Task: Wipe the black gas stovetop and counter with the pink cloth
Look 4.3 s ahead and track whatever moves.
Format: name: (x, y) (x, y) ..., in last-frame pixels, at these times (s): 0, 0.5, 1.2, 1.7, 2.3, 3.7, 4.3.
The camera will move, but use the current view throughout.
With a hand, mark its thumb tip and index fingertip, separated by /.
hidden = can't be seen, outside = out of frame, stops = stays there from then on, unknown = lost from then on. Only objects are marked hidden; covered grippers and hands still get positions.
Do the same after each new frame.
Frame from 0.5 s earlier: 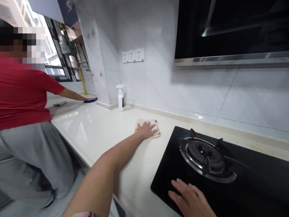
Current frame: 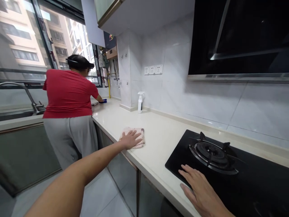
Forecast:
pink cloth: (134, 138) (140, 151) (137, 152) (138, 156) (162, 185) hidden (187, 171)
left hand: (142, 140)/(142, 134) (153, 157)/(151, 147) (140, 150)/(143, 145) (142, 158)/(145, 153) (180, 205)/(179, 184) (160, 155)/(161, 153) (159, 152)/(160, 151)
right hand: (181, 185)/(178, 172) (182, 184)/(178, 173) (183, 183)/(178, 173) (183, 182)/(178, 172) (173, 183)/(166, 179) unknown

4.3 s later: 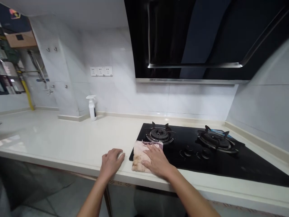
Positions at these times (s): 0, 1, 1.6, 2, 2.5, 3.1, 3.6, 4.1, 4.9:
pink cloth: (147, 157) (248, 176) (132, 170) (144, 172) (252, 188) (226, 178) (222, 176) (278, 184) (144, 171)
right hand: (149, 161)/(150, 151) (235, 176)/(237, 169) (125, 192)/(126, 167) (145, 189)/(139, 172) (255, 206)/(252, 185) (221, 181)/(221, 173) (226, 170)/(221, 167) (277, 181)/(269, 171) (140, 188)/(143, 170)

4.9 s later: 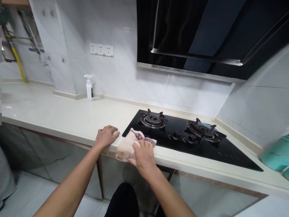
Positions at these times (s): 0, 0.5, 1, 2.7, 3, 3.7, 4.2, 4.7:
pink cloth: (134, 146) (163, 156) (214, 166) (183, 129) (182, 127) (178, 124) (173, 131) (180, 129)
left hand: (118, 132)/(118, 131) (118, 132)/(118, 132) (129, 130)/(131, 131) (173, 151)/(171, 141) stops
right hand: (129, 159)/(133, 145) (163, 167)/(163, 155) (214, 160)/(215, 159) (178, 128)/(179, 126) (174, 122)/(175, 121) (172, 123)/(174, 121) (169, 131)/(169, 129) (175, 126)/(177, 124)

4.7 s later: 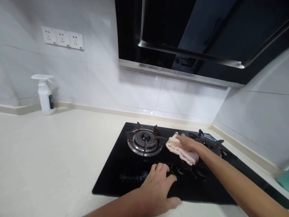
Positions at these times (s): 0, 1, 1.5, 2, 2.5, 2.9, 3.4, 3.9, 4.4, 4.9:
pink cloth: (182, 149) (179, 147) (174, 144) (179, 152) (177, 157) (178, 156) (190, 154) (193, 154) (198, 158) (205, 162)
left hand: (182, 208)/(178, 183) (162, 155)/(163, 149) (160, 152)/(161, 149) (159, 151)/(161, 149) (159, 152)/(161, 149) (160, 154)/(163, 154) (162, 155)/(164, 158) (163, 159)/(166, 162) (165, 164)/(167, 168) (167, 168)/(168, 172)
right hand: (175, 146)/(176, 140) (171, 142)/(172, 138) (166, 143)/(167, 136) (170, 153)/(170, 145) (167, 162)/(169, 157) (171, 162)/(168, 151) (181, 147)/(186, 147) (186, 146)/(190, 146) unknown

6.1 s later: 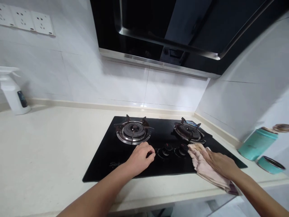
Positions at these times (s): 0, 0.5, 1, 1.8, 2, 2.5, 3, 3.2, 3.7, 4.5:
pink cloth: (210, 167) (203, 174) (179, 182) (128, 184) (135, 182) (160, 164) (128, 175) (105, 171) (100, 167) (101, 146)
left hand: (153, 154)/(154, 156) (153, 160)/(155, 160) (140, 176)/(144, 168) (127, 187)/(127, 166) (145, 193)/(140, 167) (170, 162)/(165, 153) (127, 173)/(133, 159) (101, 168)/(109, 151) (111, 171)/(110, 159) (109, 145)/(108, 139)
right hand: (206, 157)/(201, 153) (197, 163)/(193, 159) (172, 165)/(174, 168) (163, 168)/(159, 167) (176, 166)/(173, 166) (174, 170)/(170, 167) (174, 172)/(170, 168) stops

